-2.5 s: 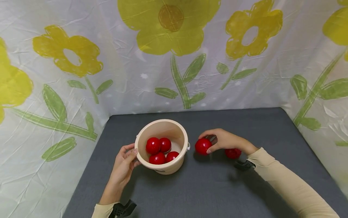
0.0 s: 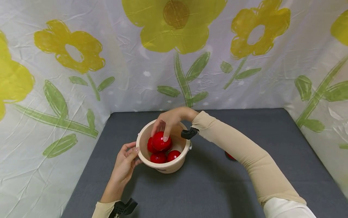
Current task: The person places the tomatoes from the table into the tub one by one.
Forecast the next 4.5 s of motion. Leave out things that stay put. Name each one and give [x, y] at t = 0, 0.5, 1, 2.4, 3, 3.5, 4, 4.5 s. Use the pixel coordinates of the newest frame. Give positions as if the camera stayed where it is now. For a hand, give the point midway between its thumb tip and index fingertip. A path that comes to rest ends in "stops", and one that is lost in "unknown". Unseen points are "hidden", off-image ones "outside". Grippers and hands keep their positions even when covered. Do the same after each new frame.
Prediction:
red tomato: [162, 141] [167, 157] stops
red tomato: [231, 156] [231, 156] [231, 156] [235, 151] [233, 135] [209, 123] [183, 121] [169, 127]
right hand: [155, 139] [155, 138] [160, 127] [229, 149] [228, 132] [204, 119] [178, 118] [163, 125]

